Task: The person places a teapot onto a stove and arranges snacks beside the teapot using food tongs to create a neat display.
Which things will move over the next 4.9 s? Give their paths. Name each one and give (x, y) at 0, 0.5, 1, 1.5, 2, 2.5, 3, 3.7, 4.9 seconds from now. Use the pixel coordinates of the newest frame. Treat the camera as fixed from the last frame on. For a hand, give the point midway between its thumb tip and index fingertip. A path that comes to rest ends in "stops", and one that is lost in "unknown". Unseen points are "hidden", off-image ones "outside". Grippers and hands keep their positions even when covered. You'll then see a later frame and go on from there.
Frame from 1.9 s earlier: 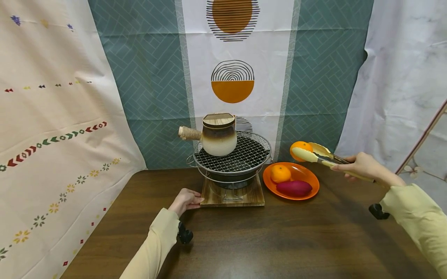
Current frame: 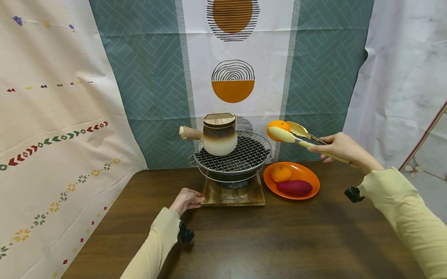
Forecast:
yellow-tipped food tongs: (307, 141) (298, 139) (288, 138) (281, 138) (276, 139) (274, 139) (273, 138) (272, 138) (280, 136)
orange mandarin: (279, 130) (270, 129) (261, 130) (255, 130) (251, 131) (250, 132) stops
right hand: (312, 146) (302, 144) (292, 144) (285, 143) (281, 142) (279, 145) (276, 146) (275, 145) (286, 139)

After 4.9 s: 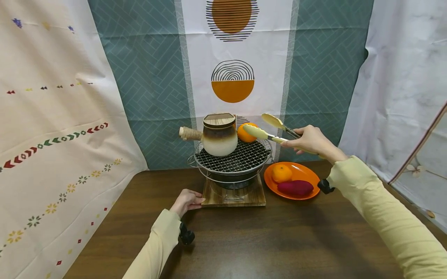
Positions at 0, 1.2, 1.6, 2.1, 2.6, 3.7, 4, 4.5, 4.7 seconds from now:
yellow-tipped food tongs: (281, 135) (301, 140) (308, 145) (319, 151) (325, 161) (318, 173) (315, 175) (311, 177) (310, 177)
right hand: (286, 138) (305, 147) (311, 152) (322, 160) (329, 171) (320, 182) (316, 184) (311, 185) (309, 185)

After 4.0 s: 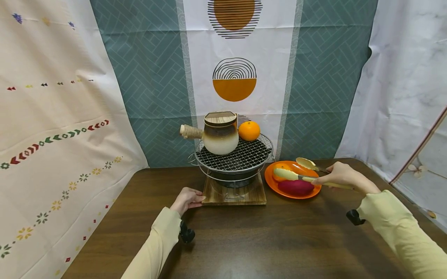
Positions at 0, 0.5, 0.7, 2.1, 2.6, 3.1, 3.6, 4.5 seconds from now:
yellow-tipped food tongs: (316, 175) (312, 177) (311, 177) (307, 177) (307, 178) (310, 175) (313, 169) (320, 160)
orange mandarin: (283, 172) (283, 172) (283, 172) (282, 172) (283, 172) (285, 168) (288, 161) (295, 151)
right hand: (317, 184) (312, 185) (310, 185) (305, 185) (305, 185) (308, 182) (313, 177) (320, 169)

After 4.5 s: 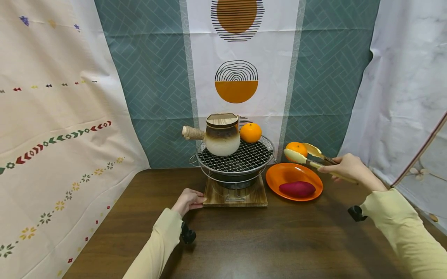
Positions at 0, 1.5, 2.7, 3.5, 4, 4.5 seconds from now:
yellow-tipped food tongs: (322, 162) (322, 150) (313, 148) (307, 149) (304, 151) (302, 152)
orange mandarin: (296, 153) (291, 137) (279, 135) (272, 137) (269, 140) (267, 141)
right hand: (322, 171) (322, 153) (315, 150) (309, 152) (307, 153) (305, 153)

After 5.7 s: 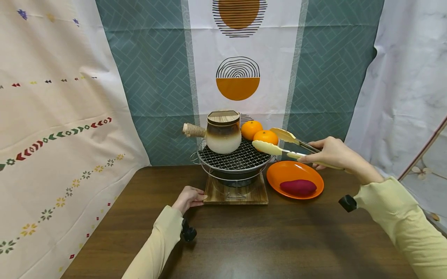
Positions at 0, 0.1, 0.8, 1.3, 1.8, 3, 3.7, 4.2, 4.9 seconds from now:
yellow-tipped food tongs: (300, 150) (300, 150) (305, 141) (312, 139) (321, 141) (340, 163) (340, 175) (336, 183) (335, 188)
right hand: (303, 153) (303, 152) (307, 143) (313, 141) (322, 145) (344, 165) (344, 175) (338, 184) (336, 190)

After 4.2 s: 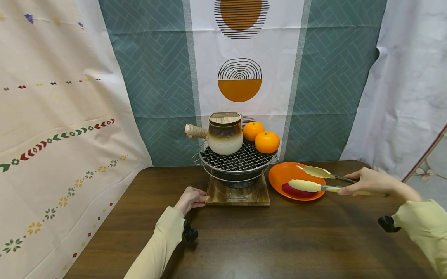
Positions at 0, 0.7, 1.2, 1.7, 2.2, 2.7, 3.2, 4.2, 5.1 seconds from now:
yellow-tipped food tongs: (338, 184) (337, 190) (337, 191) (336, 192) (336, 187) (339, 181) (340, 172) (343, 154) (336, 147)
purple sweet potato: (300, 189) (300, 189) (300, 188) (301, 188) (302, 181) (305, 171) (307, 159) (307, 137) (297, 125)
right hand: (341, 185) (339, 192) (338, 193) (337, 193) (339, 189) (341, 183) (342, 174) (345, 158) (339, 149)

